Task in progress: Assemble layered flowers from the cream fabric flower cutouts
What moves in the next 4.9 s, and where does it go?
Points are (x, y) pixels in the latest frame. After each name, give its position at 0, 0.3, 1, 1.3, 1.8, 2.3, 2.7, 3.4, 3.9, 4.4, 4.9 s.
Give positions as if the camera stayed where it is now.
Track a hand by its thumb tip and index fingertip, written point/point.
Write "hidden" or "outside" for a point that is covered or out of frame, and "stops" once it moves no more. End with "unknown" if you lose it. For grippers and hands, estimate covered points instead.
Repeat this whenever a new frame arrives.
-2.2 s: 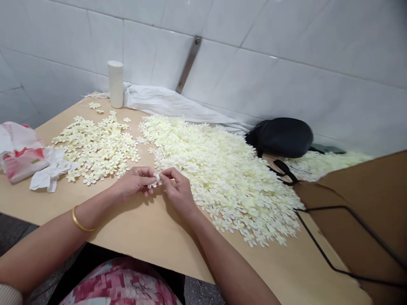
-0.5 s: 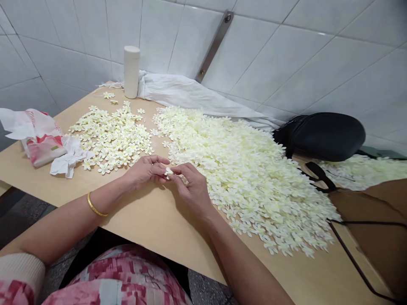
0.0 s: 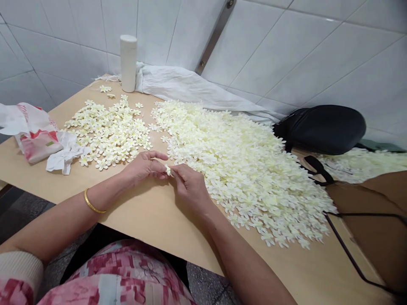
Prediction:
cream layered fabric flower: (168, 170) (169, 172) (169, 169) (168, 169) (170, 168) (168, 166) (168, 167) (169, 168) (167, 169) (169, 167) (172, 178)
left hand: (167, 170)/(167, 159) (169, 172)/(167, 160) (168, 173)/(169, 159) (167, 173)/(169, 160) (167, 172)/(169, 158) (166, 168)/(168, 156) (165, 168)/(167, 155) (167, 167)/(168, 156) (167, 165)/(167, 155) (163, 169)/(167, 161) (173, 171)/(170, 173)
right hand: (174, 173)/(165, 175) (176, 175)/(166, 174) (175, 172)/(168, 178) (174, 172)/(169, 178) (175, 167)/(171, 176) (173, 168)/(168, 173) (174, 168)/(167, 174) (174, 170)/(168, 175) (174, 173)/(167, 177) (178, 166)/(173, 173) (184, 165)/(177, 168)

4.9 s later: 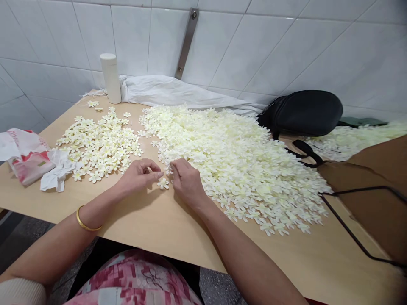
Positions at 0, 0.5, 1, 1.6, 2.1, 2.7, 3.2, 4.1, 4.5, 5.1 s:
cream layered fabric flower: (163, 182) (163, 182) (163, 182) (163, 182) (162, 184) (162, 171) (161, 173) (162, 184) stops
cream fabric flower cutout: (169, 169) (161, 170) (177, 170) hidden hidden hidden hidden hidden hidden hidden
left hand: (163, 176)/(161, 178) (161, 172)/(158, 179) (161, 167)/(156, 175) (157, 165)/(152, 174) (157, 167)/(153, 175) (163, 175)/(160, 177) (163, 171)/(159, 176) (159, 179)/(158, 181) (159, 176)/(161, 178) (160, 175)/(159, 178)
right hand: (174, 168)/(167, 171) (168, 166)/(164, 171) (181, 164)/(180, 171) (240, 166)/(232, 165) (165, 184)/(165, 188) (166, 171)/(163, 178) (166, 173)/(165, 180) (171, 172)/(168, 177) (168, 176)/(163, 180) (167, 172)/(166, 179)

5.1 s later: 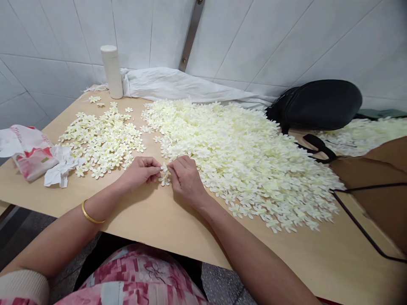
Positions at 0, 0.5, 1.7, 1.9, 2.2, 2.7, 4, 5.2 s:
cream fabric flower cutout: (164, 169) (162, 164) (166, 168) (165, 167) (167, 167) (167, 167) (163, 159) hidden
left hand: (163, 170)/(161, 173) (160, 166)/(158, 170) (167, 167)/(162, 171) (167, 166)/(160, 171) (168, 161)/(162, 173) (168, 165)/(163, 172) (163, 162)/(154, 163) (171, 143)/(167, 147)
right hand: (170, 168)/(168, 175) (172, 167)/(166, 165) (170, 159)/(176, 176) (169, 160)/(169, 169) (171, 160)/(175, 172) (170, 159)/(175, 176) (265, 164)/(261, 166) (239, 174)/(234, 176)

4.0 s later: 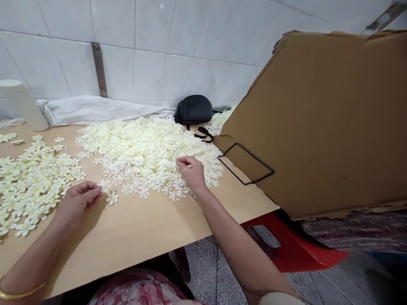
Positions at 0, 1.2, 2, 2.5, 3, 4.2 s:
left hand: (104, 188)/(98, 192) (108, 168)/(106, 172) (110, 183)/(111, 191) (111, 181)/(112, 192) (110, 183)/(107, 190) (104, 180)/(104, 188)
right hand: (177, 162)/(177, 163) (163, 175)/(161, 178) (117, 183)/(116, 188) (114, 182)/(115, 188) (113, 183)/(113, 189) (146, 157)/(146, 162)

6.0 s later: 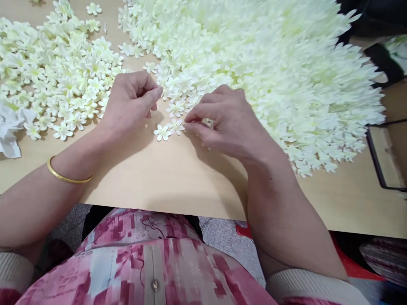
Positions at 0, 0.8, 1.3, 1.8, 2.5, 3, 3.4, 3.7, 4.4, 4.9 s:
cream layered fabric flower: (162, 132) (162, 132) (162, 132) (162, 132) (162, 132) (162, 132) (162, 132) (162, 132) (155, 128) (166, 105)
cream fabric flower cutout: (177, 126) (179, 127) (189, 97) (173, 107) (173, 103) (182, 94) hidden hidden hidden hidden
left hand: (159, 95)/(159, 104) (158, 96)/(155, 108) (169, 96)/(165, 104) (180, 109)/(174, 117) (177, 103)/(168, 104) (176, 104)/(172, 98) (158, 88)/(155, 97) (150, 87)/(148, 96) (155, 92)/(153, 104) (168, 103)/(163, 108)
right hand: (186, 124)/(188, 131) (181, 126)/(186, 131) (197, 95)/(208, 99) (176, 116)/(173, 105) (181, 101)/(185, 112) (199, 89)/(200, 105) (214, 98)/(207, 105) (166, 122)/(159, 125) (158, 126)/(160, 134) (172, 104)/(166, 109)

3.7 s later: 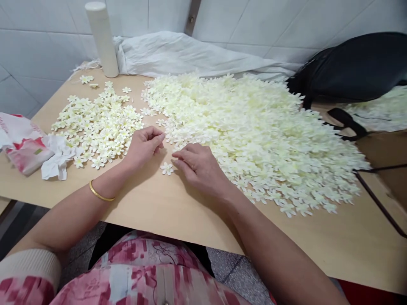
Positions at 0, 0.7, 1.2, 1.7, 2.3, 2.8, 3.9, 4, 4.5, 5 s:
cream layered fabric flower: (167, 169) (167, 163) (177, 149) (180, 150) (181, 151) (178, 175) stops
cream fabric flower cutout: hidden hidden hidden hidden hidden (181, 151) (179, 147) (191, 142) hidden hidden
left hand: (165, 137)/(164, 143) (169, 141)/(167, 148) (178, 149)/(174, 151) (178, 153)/(176, 155) (185, 154)/(176, 160) (180, 166)/(172, 165) (180, 146)/(173, 153) (179, 146)/(172, 153) (173, 145)/(168, 152) (173, 145)/(167, 154)
right hand: (176, 160)/(170, 161) (170, 162)/(171, 168) (180, 150)/(176, 152) (179, 146)/(181, 153) (182, 140)/(188, 161) (178, 147)/(182, 155) (186, 144)/(188, 154) (196, 140)/(197, 151) (211, 141)/(204, 142) (178, 171)/(177, 176)

